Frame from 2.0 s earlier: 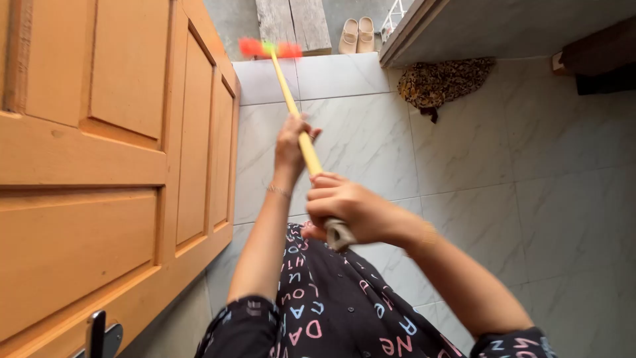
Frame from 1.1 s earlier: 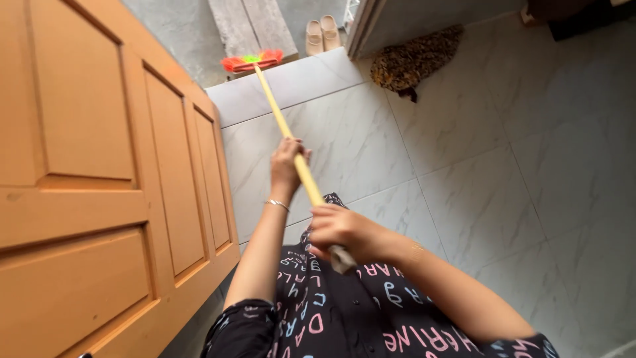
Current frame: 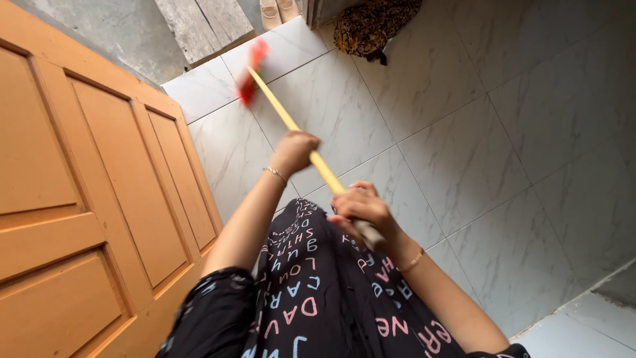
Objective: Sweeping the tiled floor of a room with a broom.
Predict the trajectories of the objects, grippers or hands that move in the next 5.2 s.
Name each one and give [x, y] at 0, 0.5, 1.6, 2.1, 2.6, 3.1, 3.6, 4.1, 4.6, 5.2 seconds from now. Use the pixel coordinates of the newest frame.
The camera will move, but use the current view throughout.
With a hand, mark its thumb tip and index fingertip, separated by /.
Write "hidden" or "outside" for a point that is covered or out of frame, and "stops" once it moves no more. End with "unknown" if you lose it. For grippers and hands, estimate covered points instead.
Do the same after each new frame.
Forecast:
red broom with yellow handle: [296, 132] [441, 184] [454, 9] [471, 24] outside [336, 167] [283, 77] [218, 106] [233, 157] [315, 68]
left hand: [316, 156]/[316, 154] [477, 210]/[485, 203] [492, 42]/[502, 22] [484, 65]/[486, 62] [367, 34]/[367, 31] [358, 145]/[352, 147] [308, 73]/[303, 87] [269, 108]/[260, 117] [275, 153]/[270, 155] [333, 95]/[325, 92]

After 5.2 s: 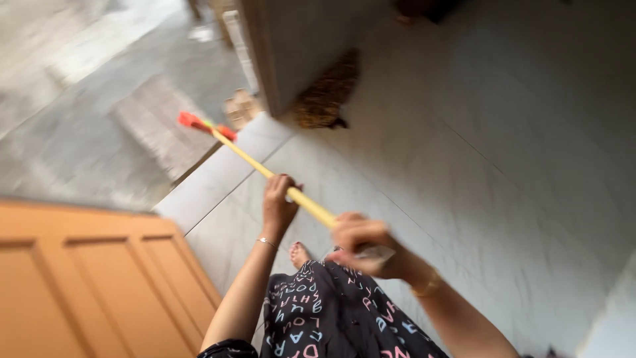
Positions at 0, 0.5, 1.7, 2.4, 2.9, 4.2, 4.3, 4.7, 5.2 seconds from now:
red broom with yellow handle: [278, 182] [545, 334] [610, 328] [479, 244] outside outside outside outside outside
left hand: [303, 188]/[295, 189] [520, 354]/[518, 345] [568, 346]/[550, 333] [460, 260]/[453, 255] outside outside outside outside outside
right hand: [337, 262]/[356, 259] outside outside [607, 289]/[603, 305] outside outside outside outside outside

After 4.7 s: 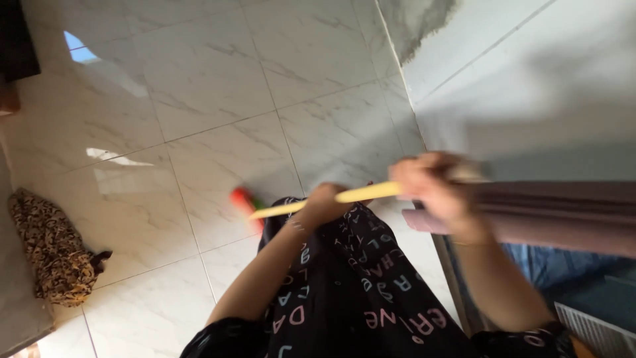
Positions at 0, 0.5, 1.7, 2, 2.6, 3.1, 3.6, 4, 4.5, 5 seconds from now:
red broom with yellow handle: [323, 202] [364, 136] [359, 72] outside [290, 46] outside outside outside outside outside
left hand: [358, 199]/[351, 198] [383, 142]/[377, 136] [375, 86]/[370, 84] [427, 20]/[415, 25] [306, 66]/[300, 68] outside outside outside outside outside
right hand: [417, 179]/[426, 194] [503, 65]/[501, 85] outside outside outside outside outside outside outside outside

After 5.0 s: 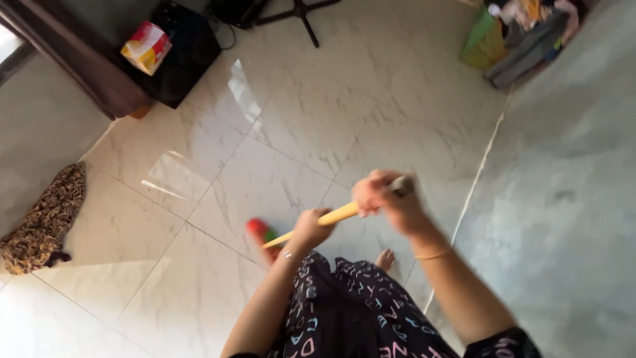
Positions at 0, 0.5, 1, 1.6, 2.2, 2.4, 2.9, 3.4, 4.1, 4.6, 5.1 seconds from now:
red broom with yellow handle: [312, 226] [429, 186] [496, 154] [409, 150] [508, 70] [458, 77] [422, 90] [561, 24] [441, 77] outside outside
left hand: [338, 220]/[336, 217] [441, 191]/[436, 184] [492, 175]/[482, 169] [418, 165]/[413, 162] [490, 96]/[494, 99] [453, 105]/[450, 102] [418, 98]/[411, 97] [513, 50]/[526, 43] [441, 93]/[436, 92] [556, 40]/[553, 39] [464, 40]/[461, 40]
right hand: [376, 183]/[384, 205] [601, 118]/[587, 152] [564, 150]/[569, 151] [515, 99]/[519, 115] [515, 66]/[525, 59] outside/[568, 11] [511, 2]/[504, 16] [546, 30]/[556, 22] [537, 17]/[538, 24] outside outside

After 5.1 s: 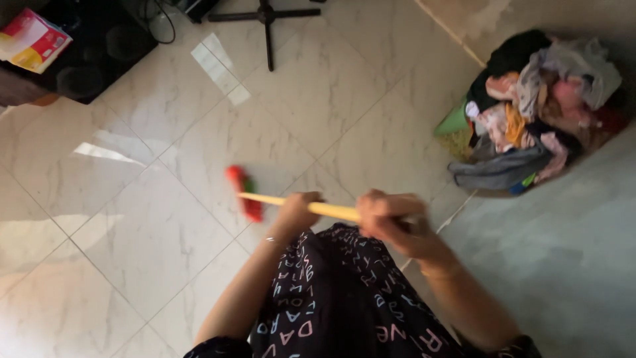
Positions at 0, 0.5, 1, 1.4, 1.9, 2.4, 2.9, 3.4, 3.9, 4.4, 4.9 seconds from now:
red broom with yellow handle: [301, 206] [434, 155] [490, 137] [377, 132] [509, 13] outside outside outside outside outside outside
left hand: [323, 207]/[324, 202] [447, 166]/[441, 160] [489, 152]/[483, 150] [381, 141]/[379, 145] [508, 70]/[511, 62] [413, 53]/[416, 47] [364, 12]/[359, 12] outside [360, 16]/[358, 13] outside outside
right hand: [373, 221]/[387, 234] outside [592, 186]/[608, 174] [487, 112]/[494, 121] outside outside outside outside outside outside outside

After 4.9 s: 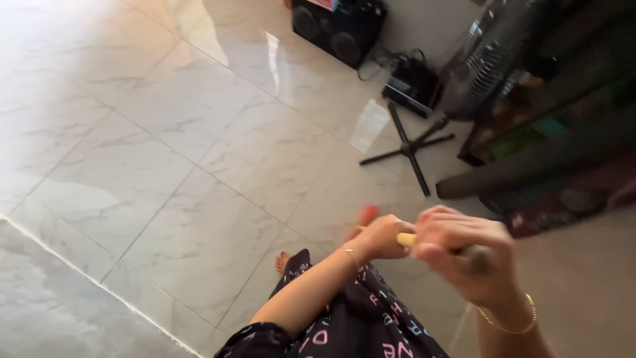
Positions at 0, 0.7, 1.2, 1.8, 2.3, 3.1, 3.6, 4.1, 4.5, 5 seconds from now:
red broom with yellow handle: [393, 237] [261, 186] [243, 204] [104, 113] [153, 205] [9, 110] [36, 170] [68, 79] [187, 87] [267, 129]
left hand: [411, 243]/[416, 235] [310, 178]/[303, 180] [292, 185]/[294, 177] [167, 119]/[155, 125] [200, 203]/[198, 202] [88, 123]/[84, 134] [107, 181]/[104, 177] [123, 103]/[113, 96] [247, 141]/[251, 136] [300, 183]/[307, 177]
right hand: [408, 241]/[425, 255] [287, 215]/[304, 226] [180, 211]/[208, 203] [108, 113]/[137, 118] [115, 142]/[130, 140] outside outside/[7, 112] [34, 133]/[43, 126] [82, 20]/[132, 53] [184, 76]/[210, 83]

